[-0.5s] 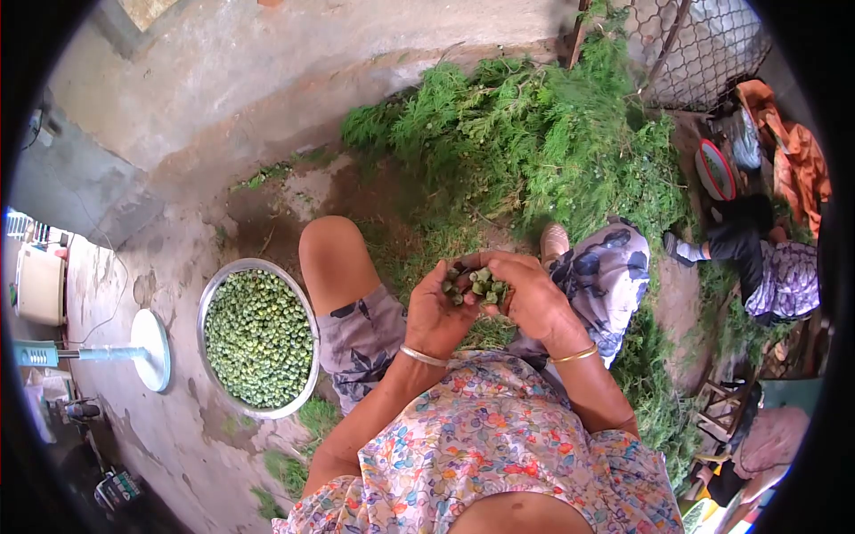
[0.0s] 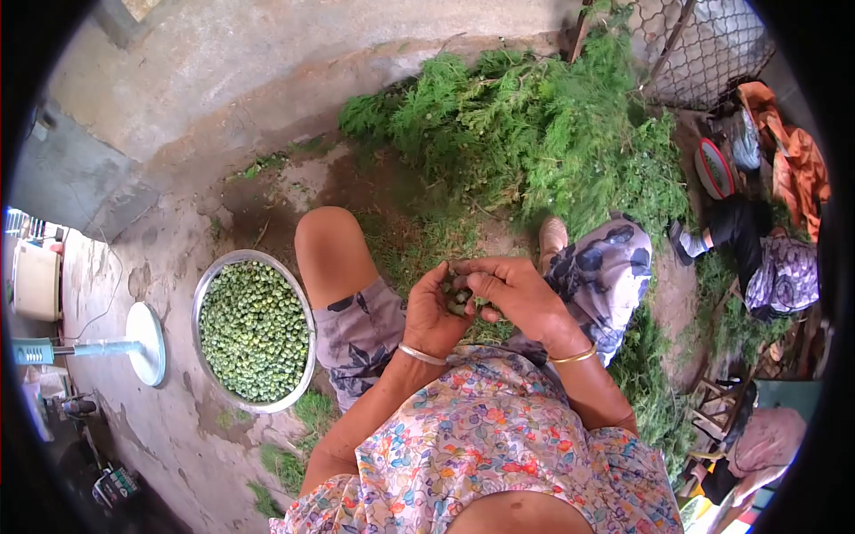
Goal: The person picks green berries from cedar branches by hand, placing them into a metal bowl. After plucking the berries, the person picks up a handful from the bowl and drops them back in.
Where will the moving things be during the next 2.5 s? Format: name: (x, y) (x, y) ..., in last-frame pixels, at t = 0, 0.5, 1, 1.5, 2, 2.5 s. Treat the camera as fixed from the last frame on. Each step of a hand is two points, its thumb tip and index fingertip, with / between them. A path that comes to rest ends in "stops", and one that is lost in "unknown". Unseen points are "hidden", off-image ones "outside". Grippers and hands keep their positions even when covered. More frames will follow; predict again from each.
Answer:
handful of green berries: (456, 295) (461, 300) (456, 296) (453, 297) (476, 314) (268, 295)
small cedar sprig with berries: (481, 299) (494, 286) (485, 298) (505, 270) hidden hidden
left hand: (442, 265)/(459, 267) (454, 266)/(465, 269) (440, 265)/(461, 264) (447, 269)/(457, 275) (479, 286)/(485, 287) (254, 281)/(268, 272)
right hand: (474, 279)/(460, 276) (497, 264)/(474, 261) (476, 274)/(464, 258) (510, 250)/(495, 245) (494, 273)/(485, 260) (519, 265)/(511, 271)

